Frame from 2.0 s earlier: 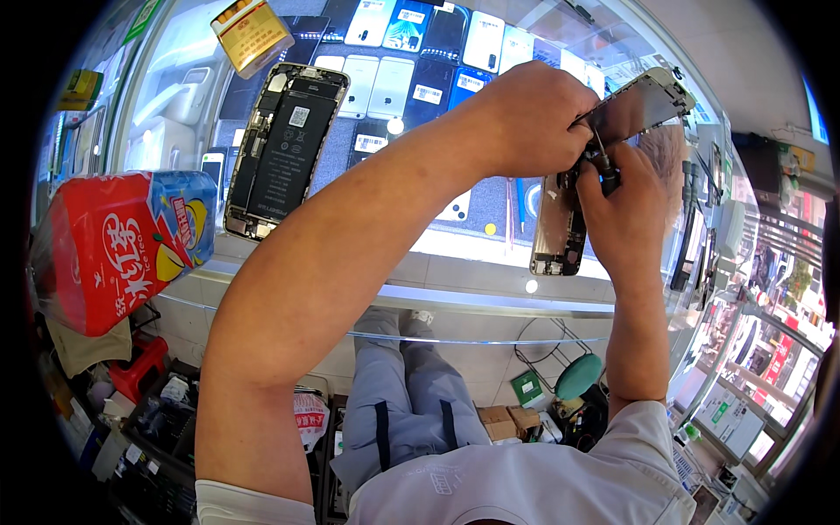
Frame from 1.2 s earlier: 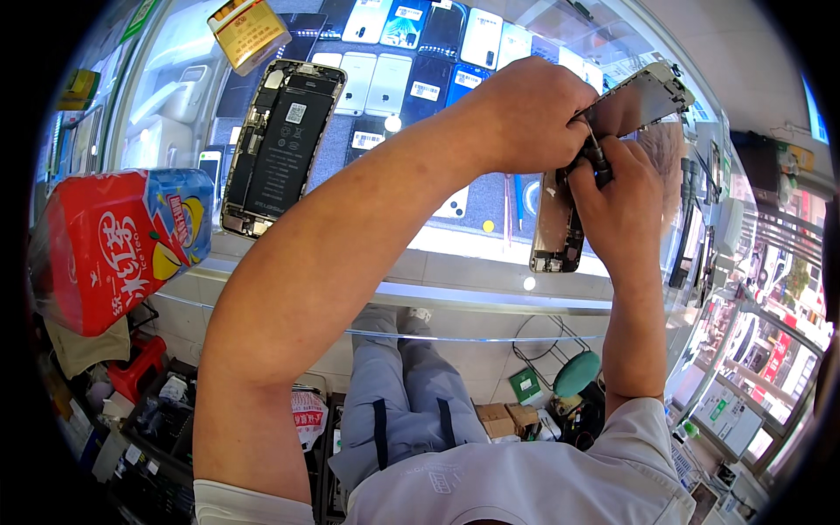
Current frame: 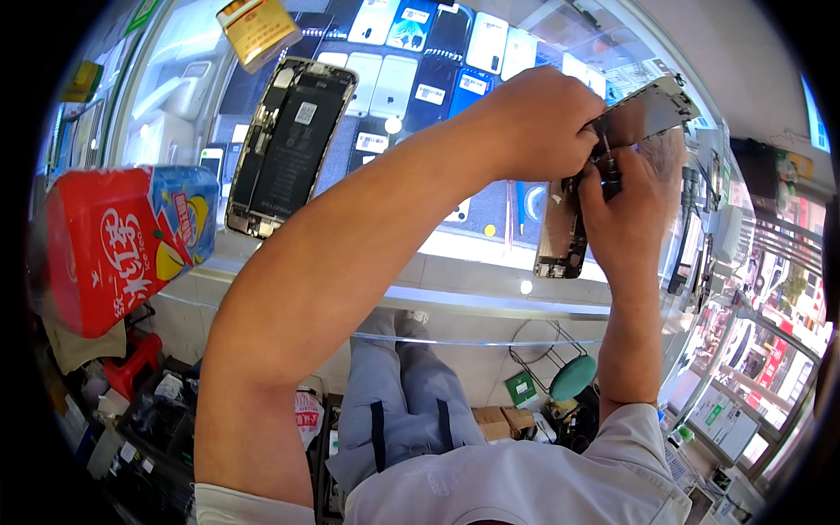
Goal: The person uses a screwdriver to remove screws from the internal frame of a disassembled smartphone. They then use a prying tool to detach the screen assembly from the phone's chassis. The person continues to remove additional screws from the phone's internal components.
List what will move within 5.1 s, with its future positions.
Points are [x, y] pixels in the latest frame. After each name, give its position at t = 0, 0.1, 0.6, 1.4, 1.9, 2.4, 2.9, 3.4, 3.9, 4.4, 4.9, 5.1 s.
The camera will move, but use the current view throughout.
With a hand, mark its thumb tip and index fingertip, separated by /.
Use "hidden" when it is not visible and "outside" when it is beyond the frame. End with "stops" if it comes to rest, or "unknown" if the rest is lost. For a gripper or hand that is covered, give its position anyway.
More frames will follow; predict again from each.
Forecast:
gray-backed phone screen assembly: [642, 114] [642, 116] [631, 117] [630, 118] [643, 170] [574, 98] [595, 122] [563, 1] outside outside stops
gray precision screwdriver: [609, 171] [603, 171] [586, 174] [621, 184] [689, 210] hidden hidden hidden hidden hidden [568, 407] [578, 417]
left hand: [588, 137]/[570, 130] [586, 141]/[569, 131] [574, 145]/[559, 137] [581, 147]/[563, 135] [565, 176]/[576, 160] [508, 27]/[521, 43] [541, 67]/[539, 76] [595, 155]/[569, 163] [550, 137]/[553, 151] [490, 80]/[484, 97] [563, 140]/[549, 138] [568, 405]/[579, 383]
right hand: [592, 168]/[604, 168] [593, 168]/[602, 171] [582, 175]/[592, 173] [610, 171]/[618, 163] [668, 178]/[682, 145] [615, 134]/[604, 117] [610, 156]/[594, 155] [601, 36]/[593, 54] outside [663, 294]/[634, 291] [576, 408]/[557, 399] [609, 427]/[602, 412]

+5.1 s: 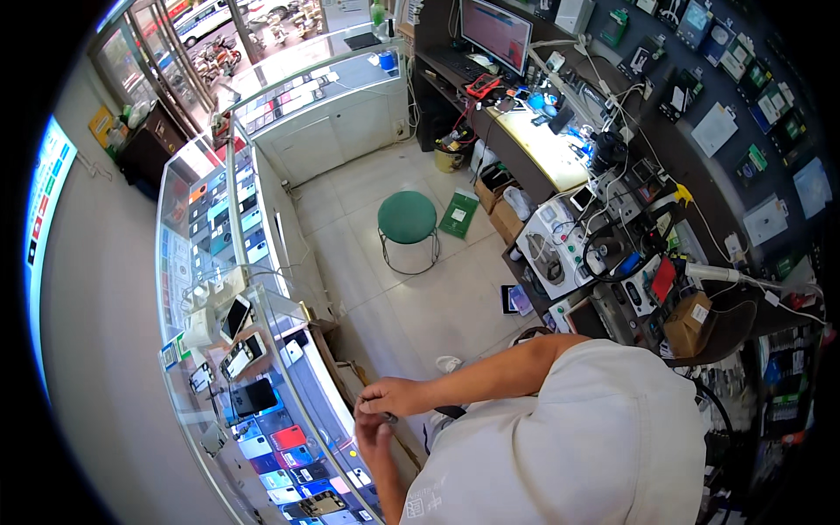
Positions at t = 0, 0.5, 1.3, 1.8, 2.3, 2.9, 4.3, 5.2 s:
gray precision screwdriver: [381, 411] [393, 373] [409, 325] [406, 378] [369, 449] [338, 438] [362, 454] [348, 459]
white phone screen assembly with gray backplate: hidden hidden hidden [341, 208] [174, 354] [186, 364] [180, 342] [191, 371]
left hand: [378, 428]/[365, 415] [383, 373]/[391, 379] [417, 323]/[419, 338] [406, 369]/[413, 381] [365, 440]/[377, 447] [327, 428]/[340, 432] [354, 447]/[363, 447] [339, 451]/[348, 449]
right hand: [364, 410]/[362, 417] [461, 182]/[459, 183] [497, 96]/[504, 91] [358, 219]/[351, 211] [192, 352]/[182, 336] [211, 382]/[199, 366] [191, 343]/[185, 322] [198, 375]/[193, 359]

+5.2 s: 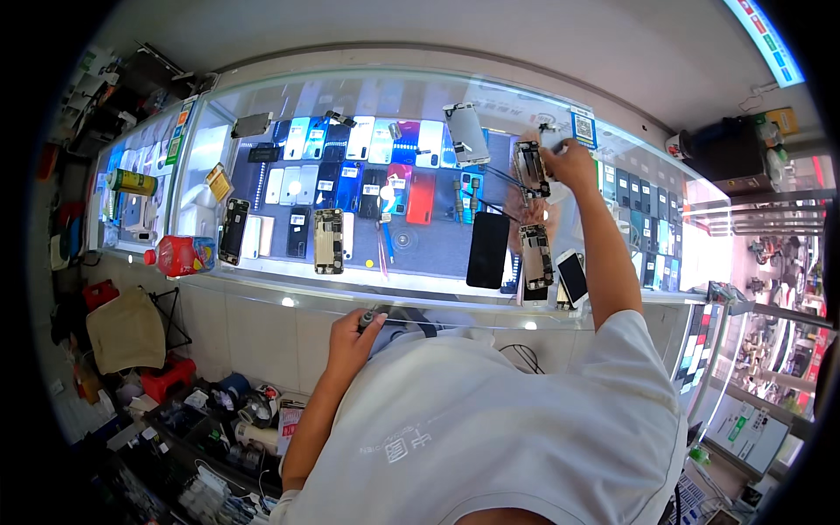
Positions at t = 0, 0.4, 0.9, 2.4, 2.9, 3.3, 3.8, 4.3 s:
gray precision screwdriver: [366, 319] [367, 316] [402, 242] [352, 305] [349, 299] [368, 286] [377, 287] [378, 291]
white phone screen assembly with gray backplate: [553, 139] [537, 149] [433, 250] [387, 312] [382, 309] [400, 300] [409, 302] [411, 301]
white-framed phone screen: [572, 278] [572, 278] [572, 278] [582, 140] stops
open phone chassis without battery: hidden hidden hidden [564, 280] [564, 280] [563, 272] [563, 276] [601, 189]
left hand: [380, 319]/[376, 323] [380, 316]/[378, 320] [426, 241]/[430, 244] [371, 300]/[375, 308] [370, 295]/[372, 303] [388, 286]/[391, 292] [397, 288]/[400, 296] [399, 290]/[402, 297]
right hand: [545, 150]/[562, 150] [526, 160]/[551, 149] [439, 274]/[462, 236] [595, 149]/[594, 149] [625, 168]/[624, 168] [547, 298]/[577, 278] [560, 292]/[572, 280] [607, 189]/[607, 194]

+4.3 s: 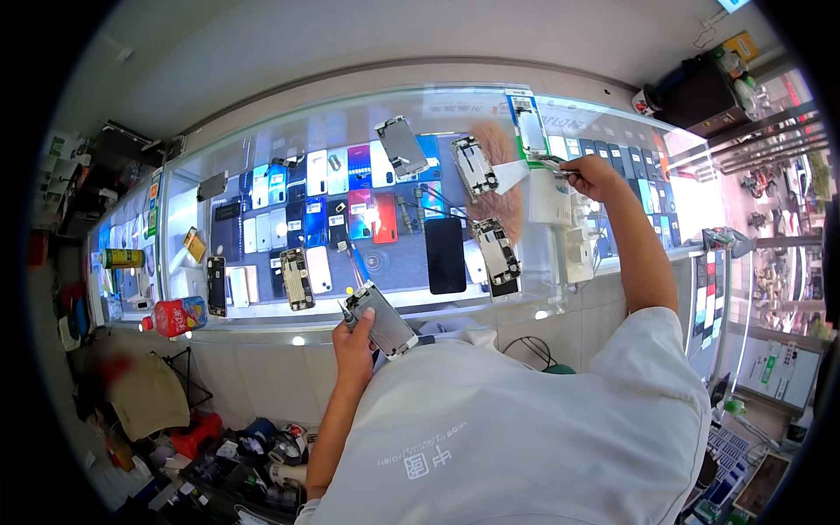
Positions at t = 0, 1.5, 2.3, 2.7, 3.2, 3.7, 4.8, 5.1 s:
gray precision screwdriver: [348, 316] hidden [321, 317] [309, 316] [318, 327] [334, 335] [293, 332] [304, 328]
white phone screen assembly with gray backplate: [382, 320] [383, 327] [354, 324] [339, 329] [354, 319] [376, 298] [371, 289] [356, 299]
open phone chassis without battery: [554, 165] [538, 146] [532, 152] stops
left hand: [367, 312]/[372, 318] [371, 319]/[377, 319] [341, 312]/[347, 319] [328, 316]/[335, 322] [335, 326]/[342, 330] [350, 333]/[356, 337] [304, 333]/[308, 332] [316, 327]/[321, 316]
right hand: [562, 163]/[562, 168] [552, 150]/[556, 140] [409, 319]/[422, 316] [351, 333]/[353, 333] [364, 333]/[365, 334] [384, 315]/[387, 311] [384, 303]/[384, 293] [371, 316]/[366, 305]

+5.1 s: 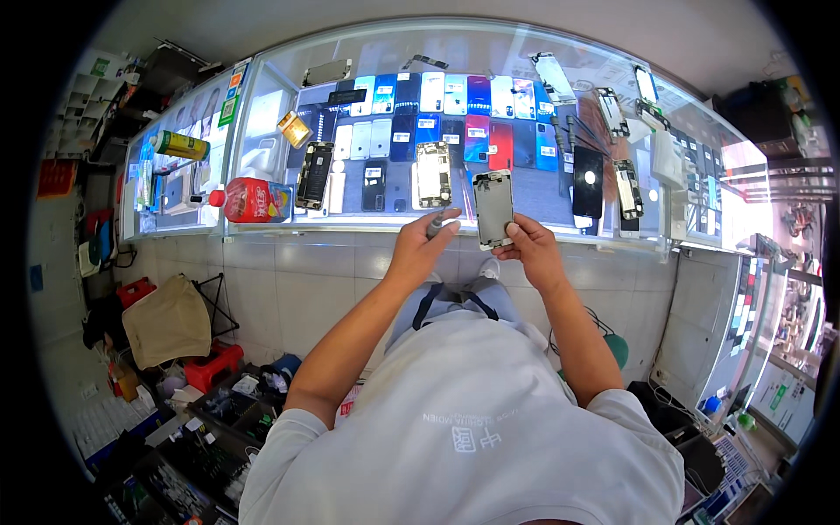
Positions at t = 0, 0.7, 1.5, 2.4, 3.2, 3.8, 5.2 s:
gray precision screwdriver: [436, 226] [466, 215] hidden [507, 208] [435, 273] [437, 278] [475, 213]
white phone screen assembly with gray backplate: [493, 207] [492, 209] [502, 224] [529, 204] [607, 107] [624, 97] [626, 109]
left hand: [456, 225]/[458, 216] [502, 226]/[496, 186] [476, 212]/[498, 189] [542, 215]/[535, 192] [460, 272]/[462, 268] [460, 275]/[463, 271] [475, 226]/[475, 204]
right hand: [510, 226]/[500, 217] [506, 262]/[514, 245] [535, 282]/[533, 265] [541, 254]/[548, 219] [608, 124]/[620, 111] [635, 105]/[628, 105] [493, 215]/[480, 188]

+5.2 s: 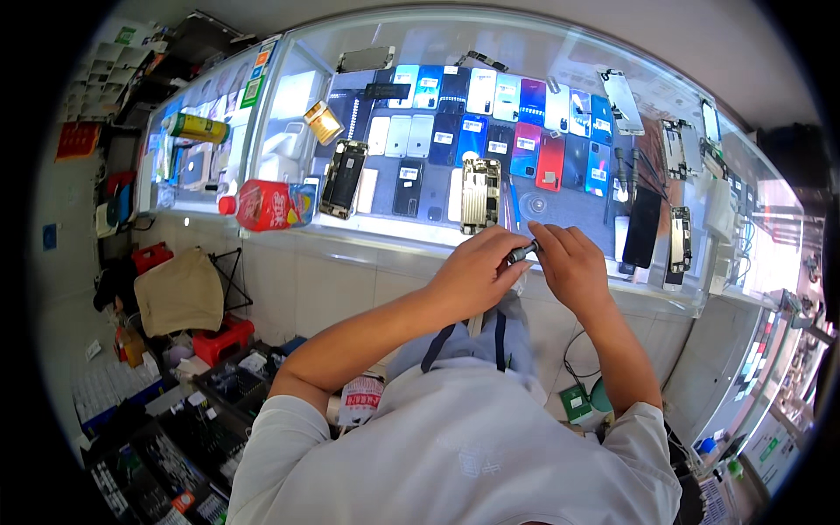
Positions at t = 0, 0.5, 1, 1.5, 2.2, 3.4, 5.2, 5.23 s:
gray precision screwdriver: [522, 252] [496, 183] [506, 178] [573, 136] [592, 170] hidden hidden hidden
open phone chassis with logic board: [480, 196] [480, 196] [480, 196] [480, 196] [480, 196] [480, 196] [511, 213] [511, 212]
slim precision screwdriver: hidden hidden hidden hidden hidden [620, 142] [512, 189] [511, 190]
left hand: [521, 268]/[525, 243] [472, 174]/[481, 162] [491, 181]/[489, 148] [468, 240]/[477, 201] [510, 215]/[505, 206] [499, 210]/[502, 203] [503, 235]/[500, 229] [504, 235]/[500, 229]
right hand: [540, 254]/[533, 224] [532, 199]/[526, 200] [514, 204]/[528, 156] [561, 146]/[576, 103] [582, 167]/[578, 157] [620, 138]/[623, 129] [516, 174]/[512, 155] [514, 176]/[510, 158]

